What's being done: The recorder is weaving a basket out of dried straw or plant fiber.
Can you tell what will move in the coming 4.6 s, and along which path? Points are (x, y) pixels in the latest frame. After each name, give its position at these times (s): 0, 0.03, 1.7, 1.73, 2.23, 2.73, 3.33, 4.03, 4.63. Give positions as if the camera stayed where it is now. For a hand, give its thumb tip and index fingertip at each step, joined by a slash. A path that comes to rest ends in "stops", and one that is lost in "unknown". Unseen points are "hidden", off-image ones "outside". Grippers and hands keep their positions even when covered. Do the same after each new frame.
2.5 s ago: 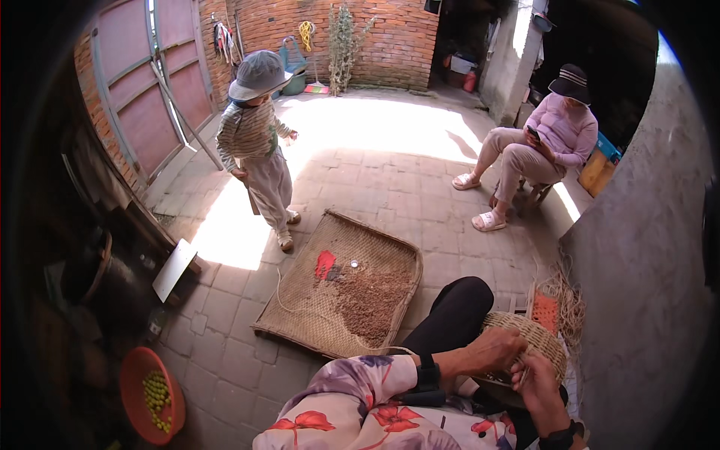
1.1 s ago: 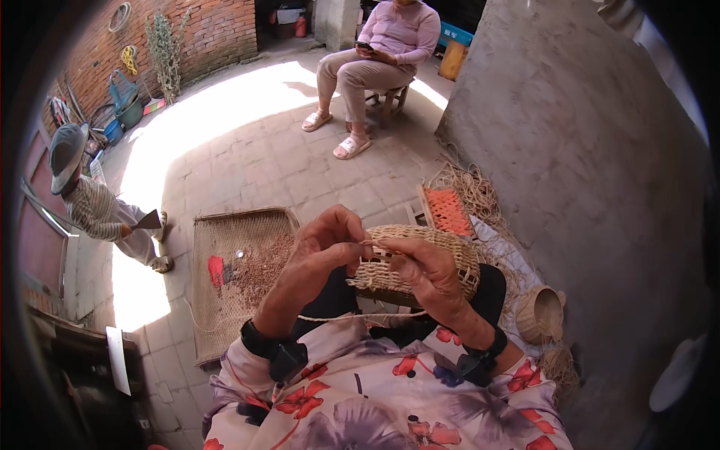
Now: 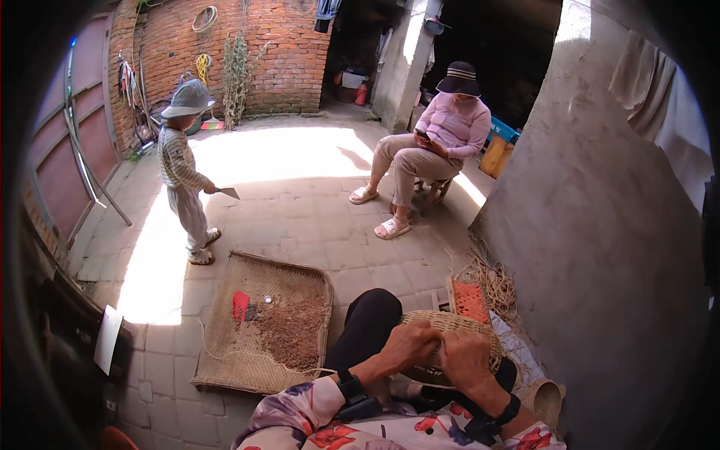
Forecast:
long twisted straw cord: (315, 370) (314, 369) (325, 368) (324, 369) (325, 368) (331, 368) (419, 379) (422, 392) (423, 391)
left hand: (435, 341)/(436, 338) (435, 341)/(437, 338) (441, 345)/(444, 343) (441, 344)/(444, 343) (448, 354)/(450, 350) (442, 356)/(439, 351) (434, 340)/(427, 340) (388, 335)/(378, 335) (391, 339)/(376, 347)
right hand: (443, 346)/(448, 344) (443, 346)/(448, 343) (450, 342)/(445, 346) (450, 342)/(444, 346) (466, 351)/(463, 355) (458, 359)/(449, 357) (511, 339)/(509, 335) (491, 337)/(486, 333) (493, 336)/(490, 335)

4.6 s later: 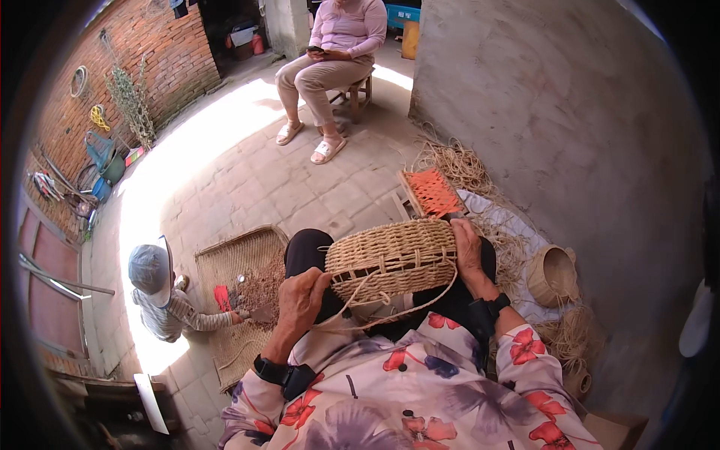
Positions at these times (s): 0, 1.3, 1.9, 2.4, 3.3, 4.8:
oval woven straw basket: (393, 260) (391, 259) (383, 263) (386, 262) (385, 262) (379, 264)
long twisted straw cord: (388, 318) (355, 291) (353, 299) (358, 297) (360, 294) (336, 307)
left hand: (327, 276)/(318, 290) (347, 281)/(341, 281) (350, 285)/(347, 276) (358, 277)/(350, 278) (359, 277)/(349, 278) (245, 245)/(226, 236)
right hand: (453, 224)/(451, 224) (498, 250)/(503, 239) (478, 252)/(481, 256) (474, 254)/(479, 261) (475, 253)/(480, 260) (480, 257)/(483, 261)

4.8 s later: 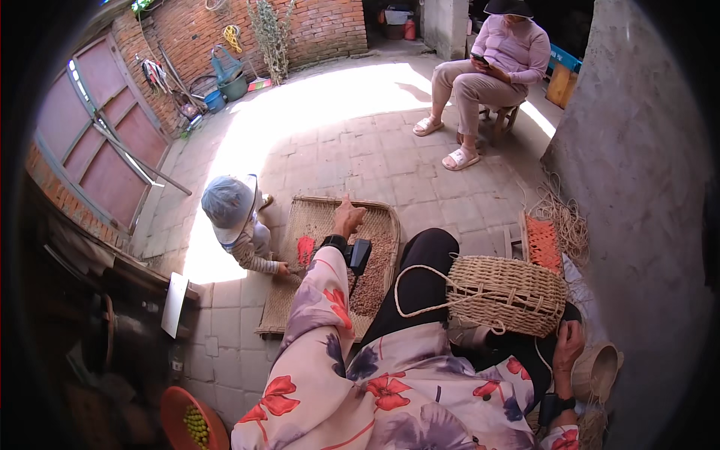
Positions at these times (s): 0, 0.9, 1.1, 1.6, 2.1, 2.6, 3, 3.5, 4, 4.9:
left hand: (361, 213)/(344, 196) (354, 287)/(356, 279) (365, 295)/(354, 281) (369, 340)/(368, 331) (365, 326)/(359, 310) (364, 333)/(366, 323) (371, 336)/(373, 332) (369, 336)/(372, 332) (371, 332)/(374, 330) (373, 325)/(373, 320)

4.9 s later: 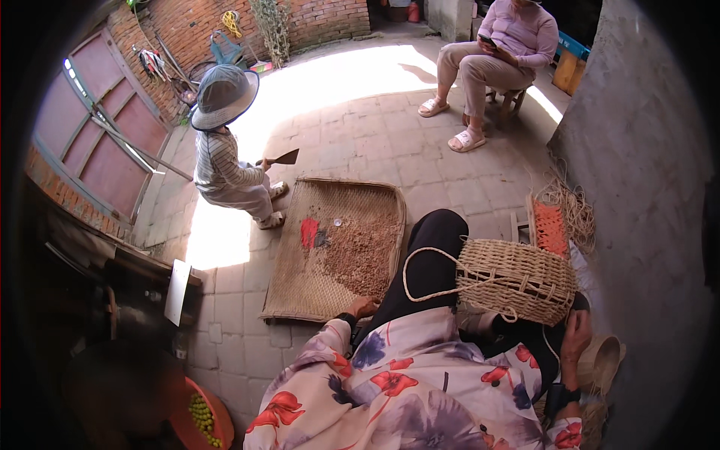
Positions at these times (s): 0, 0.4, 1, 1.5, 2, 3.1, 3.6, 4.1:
long twisted straw cord: (431, 296) (431, 296) (433, 299) (438, 304) (440, 307) (422, 296) (470, 306) (475, 283)
large flat woven winnowing tray: (338, 250) (338, 250) (328, 251) (333, 253) (334, 244) (341, 232) stops
left hand: (376, 309)/(376, 303) (364, 322)/(360, 319) (355, 320)/(355, 320) (373, 315)/(375, 313) (377, 307)/(376, 302) (395, 248)/(394, 246) (480, 280)/(475, 276) (470, 284)/(469, 281)

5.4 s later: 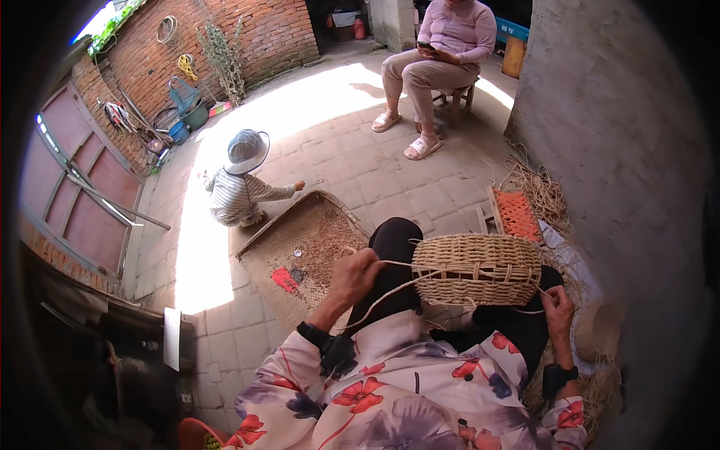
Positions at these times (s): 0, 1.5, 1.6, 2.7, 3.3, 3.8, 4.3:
long twisted straw cord: (399, 287) (417, 284) (418, 284) (401, 267) (407, 288) (394, 263) (393, 259)
left hand: (376, 265)/(368, 266) (401, 276)/(396, 276) (402, 278)/(398, 278) (373, 266)/(376, 267) (385, 278)/(383, 265) (420, 285)/(417, 287) (418, 279)/(414, 281)
right hand: (544, 295)/(548, 298) (542, 293)/(546, 295) (542, 293)/(545, 295) (545, 294)/(548, 296) (519, 286)/(518, 276) (524, 283)/(517, 275) (533, 288)/(527, 279)

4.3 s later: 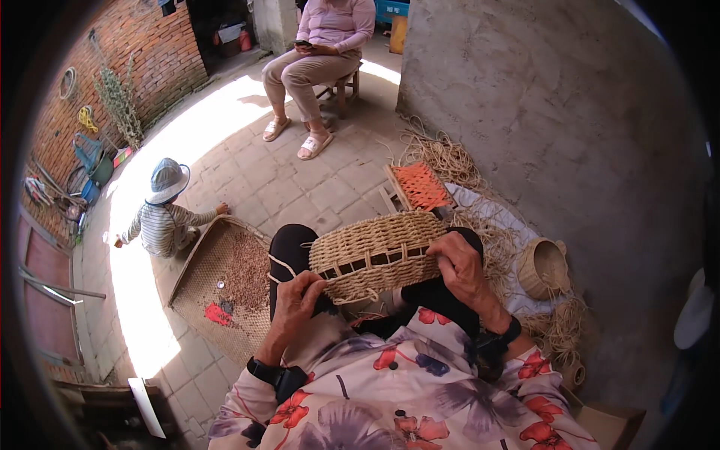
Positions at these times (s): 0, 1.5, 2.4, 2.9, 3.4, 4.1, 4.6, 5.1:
long twisted straw cord: (288, 270) (258, 297) (389, 275) (412, 256) (398, 306) (413, 301) (379, 317) (365, 312)
left hand: (323, 282)/(320, 284) (355, 286)/(348, 279) (357, 340)/(370, 336) (386, 266)/(389, 258) (402, 258)/(399, 254) (409, 253)/(405, 247) (371, 236)/(367, 230) (372, 256)/(372, 252)
right hand: (445, 258)/(434, 252) (411, 248)/(377, 200) (354, 311)/(323, 298) (437, 250)/(436, 240) (420, 248)/(421, 253) (429, 247)/(418, 249) (420, 215)/(403, 215) (415, 253)/(413, 245)

